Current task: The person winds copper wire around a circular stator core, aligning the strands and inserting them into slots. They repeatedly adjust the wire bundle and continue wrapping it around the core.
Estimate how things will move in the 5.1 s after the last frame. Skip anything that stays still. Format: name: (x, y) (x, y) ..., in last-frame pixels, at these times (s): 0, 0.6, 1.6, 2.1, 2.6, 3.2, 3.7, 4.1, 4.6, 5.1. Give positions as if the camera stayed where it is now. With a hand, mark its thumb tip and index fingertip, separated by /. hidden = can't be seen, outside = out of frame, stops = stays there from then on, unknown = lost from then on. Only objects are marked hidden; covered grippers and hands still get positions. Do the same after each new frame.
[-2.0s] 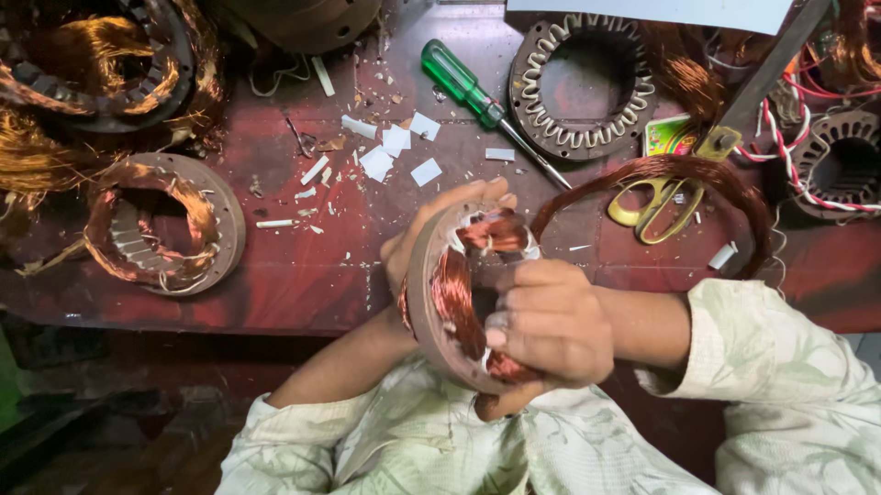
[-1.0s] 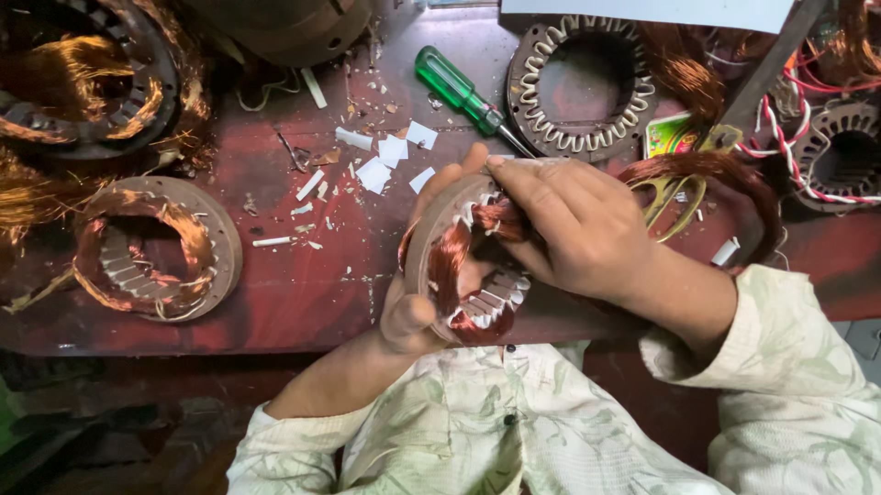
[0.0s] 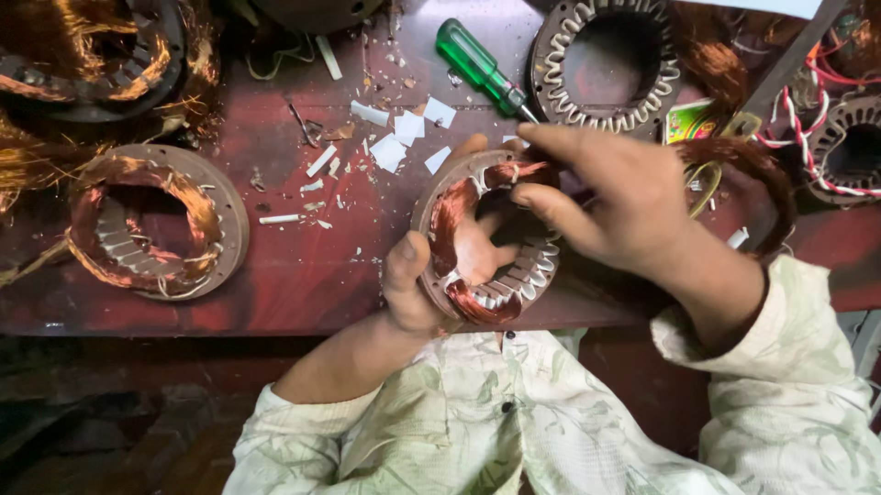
partly wound stator core with reddish copper coils: (489, 238) (496, 245) (489, 250) (483, 262) (480, 268) (492, 281) (461, 254) (480, 272) (475, 258) (482, 240)
left hand: (411, 243)/(485, 138) (467, 277)/(475, 158) (423, 271)/(468, 147) (394, 275)/(465, 155) (386, 285)/(466, 164) (405, 305)/(487, 177) (357, 267)/(434, 149) (456, 338)/(458, 180) (423, 300)/(458, 163) (408, 300)/(441, 149)
right hand: (520, 196)/(529, 133) (525, 196)/(529, 149) (505, 222)/(525, 144) (514, 231)/(524, 158) (515, 235)/(520, 185) (551, 265)/(541, 197) (543, 225)/(556, 177) (535, 212)/(522, 167) (514, 208)/(525, 148) (487, 339)/(496, 269)

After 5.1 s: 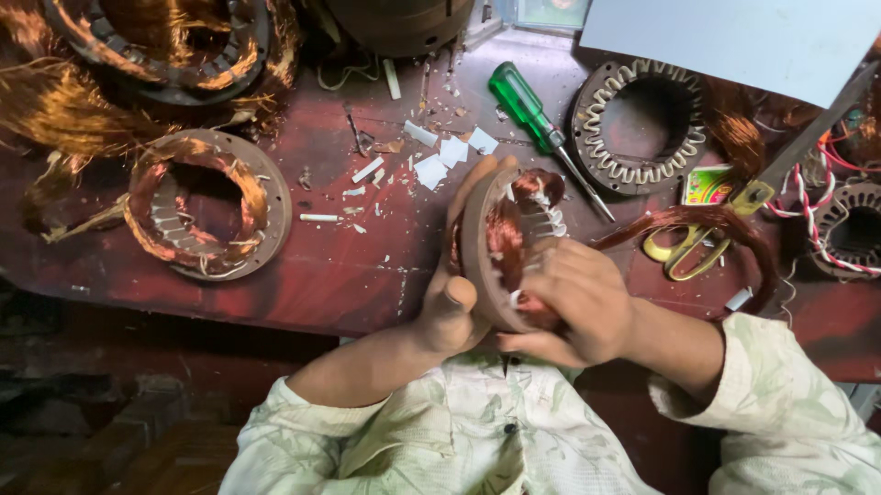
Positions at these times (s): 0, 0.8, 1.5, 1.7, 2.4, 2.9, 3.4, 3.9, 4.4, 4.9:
partly wound stator core with reddish copper coils: (512, 252) (578, 246) (498, 275) (498, 265) (498, 241) (484, 237) (492, 236) stops
long loop of reddish copper wire: (670, 271) (670, 271) (670, 271) (670, 271) (670, 271) (645, 283) (661, 280) (690, 311) (624, 287) (612, 278)
left hand: (451, 292)/(485, 164) (494, 230)/(490, 191) (474, 221)/(495, 181) (466, 220)/(504, 190) (478, 213)/(480, 171) (480, 206)/(466, 139) (497, 212)/(487, 148) (524, 260)/(518, 244) (528, 278)/(545, 312) (481, 255)/(513, 286)
right hand: (500, 349)/(519, 282) (667, 329)/(593, 232) (491, 374)/(520, 324) (472, 361)/(501, 305) (452, 312)/(472, 261) (674, 245)/(660, 223) (648, 232)/(645, 218) (756, 270)/(748, 256) (708, 261)/(717, 216) (756, 283)/(781, 246)

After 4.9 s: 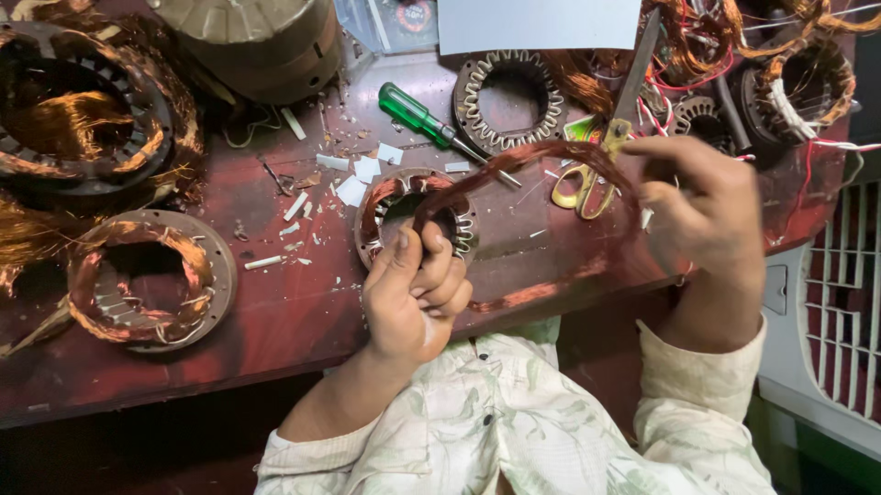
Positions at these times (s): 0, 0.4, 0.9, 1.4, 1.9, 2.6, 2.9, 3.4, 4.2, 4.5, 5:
long loop of reddish copper wire: (530, 227) (538, 248) (545, 237) (540, 234) (533, 224) (512, 191) (517, 191) (544, 222) (649, 283) (548, 212) (516, 242)
left hand: (397, 232)/(431, 248) (416, 236)/(452, 258) (408, 234)/(445, 254) (402, 232)/(439, 252) (405, 235)/(446, 249) (371, 241)/(406, 254) (376, 241)/(411, 255) (393, 235)/(432, 253) (511, 258)/(536, 278) (492, 284)/(538, 264) (416, 276)/(466, 268)
right hand: (631, 184)/(636, 149) (711, 197)/(723, 177) (687, 176)/(699, 166) (627, 123)/(626, 115) (608, 49)/(604, 50) (827, 47)/(835, 25) (755, 36)/(758, 20) (548, 286)/(554, 267) (746, 358)/(741, 334) (513, 312)/(529, 293) (482, 336)/(491, 317)

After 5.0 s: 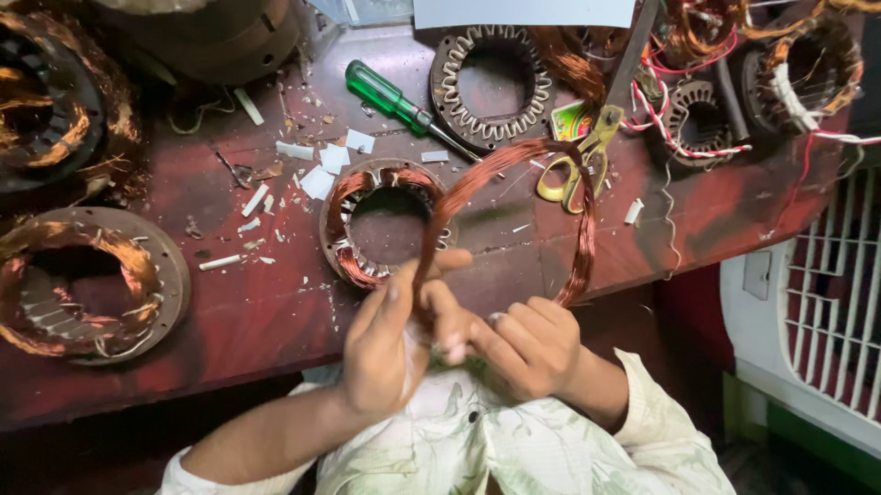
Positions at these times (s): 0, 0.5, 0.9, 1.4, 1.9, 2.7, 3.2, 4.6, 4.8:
long loop of reddish copper wire: (507, 241) (451, 309) (413, 316) (411, 297) (423, 297) (407, 309) (440, 295) (455, 301) (457, 301)
left hand: (400, 279)/(453, 270) (338, 337)/(372, 357) (273, 341)/(317, 355) (267, 319)/(313, 330) (286, 315)/(329, 323) (377, 317)/(337, 276) (435, 282)/(453, 236) (442, 285)/(440, 271) (448, 297)/(440, 265)
right hand: (469, 338)/(478, 320) (456, 364)/(469, 340) (471, 312)/(482, 308) (486, 353)/(483, 304) (499, 254)/(511, 233) (488, 264)/(481, 251) (473, 285)/(469, 268) (476, 288)/(487, 277) (479, 287)/(489, 277)

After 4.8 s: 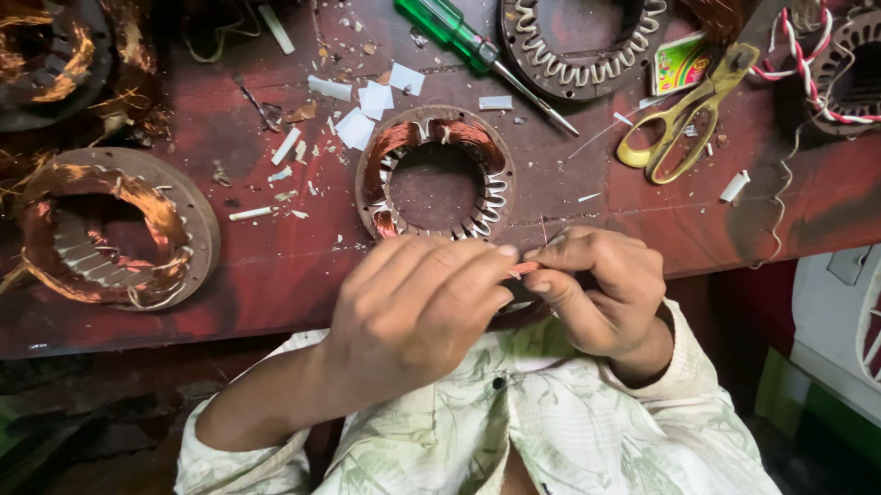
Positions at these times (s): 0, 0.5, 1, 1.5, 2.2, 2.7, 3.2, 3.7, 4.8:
long loop of reddish copper wire: (502, 292) (493, 296) (494, 285) (472, 283) (481, 275) (485, 273) (487, 280) (502, 283) (487, 280)
left hand: (493, 291)/(490, 258) (455, 287)/(445, 284) (487, 286)/(471, 246) (473, 288)/(477, 257) (489, 282)/(494, 251) (480, 271)/(485, 239) (502, 280)/(494, 252) (498, 291)/(480, 253) (384, 331)/(389, 258)
right hand: (530, 272)/(543, 260) (526, 280)/(539, 265) (552, 258)/(558, 249) (500, 288)/(509, 272) (524, 276)/(534, 259) (561, 257)/(578, 252) (505, 264)/(515, 238) (517, 257)/(525, 243) (622, 208)/(612, 194)

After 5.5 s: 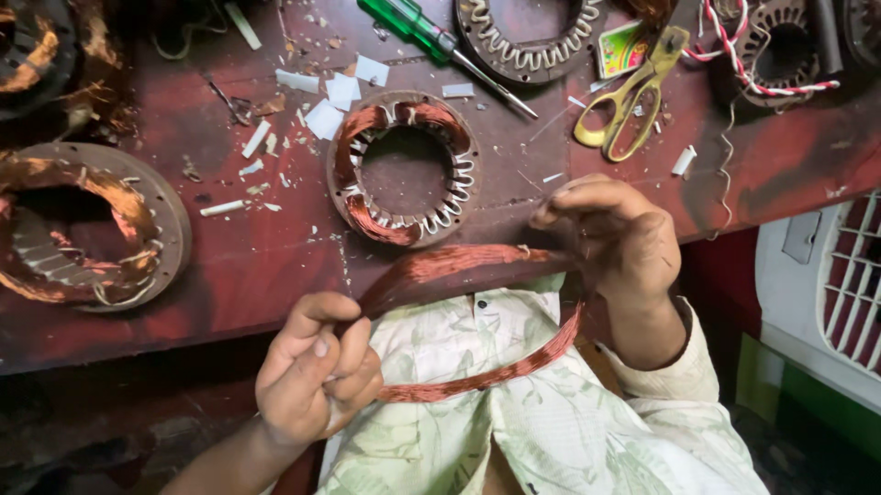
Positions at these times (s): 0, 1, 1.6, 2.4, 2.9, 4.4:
long loop of reddish copper wire: (471, 322) (512, 233) (544, 230) (482, 280) (480, 284) (471, 271)
left hand: (320, 344)/(347, 308) (428, 296)/(450, 281) (422, 304)/(463, 326) (334, 311)/(367, 348) (317, 293)/(333, 341) (355, 277)/(387, 319)
right hand: (662, 229)/(568, 210) (444, 363)/(460, 284) (482, 334)/(473, 300) (564, 260)/(575, 254) (541, 301)/(561, 261) (490, 240)/(540, 218)

